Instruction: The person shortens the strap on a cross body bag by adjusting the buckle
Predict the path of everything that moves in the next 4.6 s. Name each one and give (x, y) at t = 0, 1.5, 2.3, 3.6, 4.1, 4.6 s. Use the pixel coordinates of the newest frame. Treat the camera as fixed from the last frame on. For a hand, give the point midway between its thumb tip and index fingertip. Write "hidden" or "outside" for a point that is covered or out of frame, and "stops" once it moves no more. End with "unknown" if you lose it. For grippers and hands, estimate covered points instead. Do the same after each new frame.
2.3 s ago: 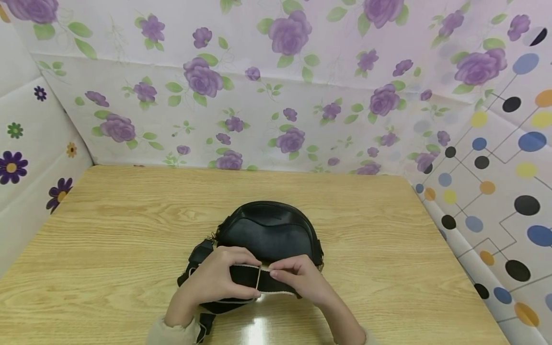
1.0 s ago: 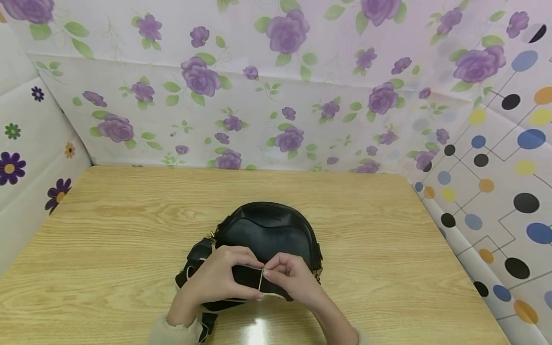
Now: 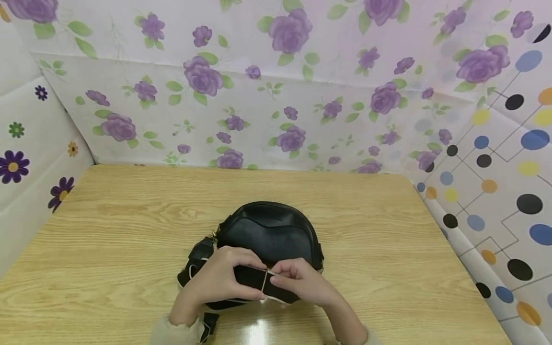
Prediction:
right hand: (267, 280) (270, 280) (269, 279) (279, 282) (273, 282) (268, 283)

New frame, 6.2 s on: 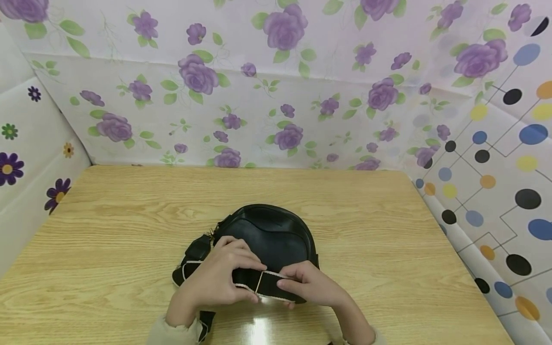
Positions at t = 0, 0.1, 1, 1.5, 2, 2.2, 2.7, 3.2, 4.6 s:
left hand: (263, 282) (263, 283) (266, 284) (266, 281) (264, 280) (267, 281) (272, 281) stops

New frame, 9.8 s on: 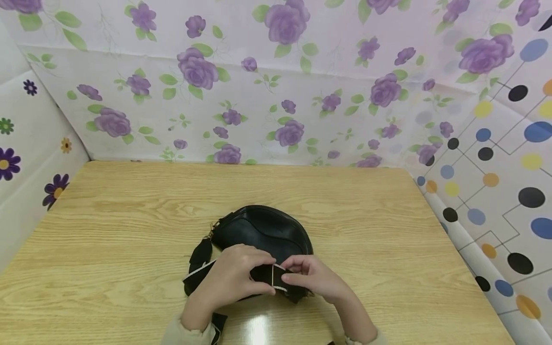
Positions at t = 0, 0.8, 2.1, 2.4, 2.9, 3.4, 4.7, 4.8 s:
left hand: (274, 275) (276, 279) (279, 279) (277, 285) (274, 281) (272, 277) (239, 246) (231, 246)

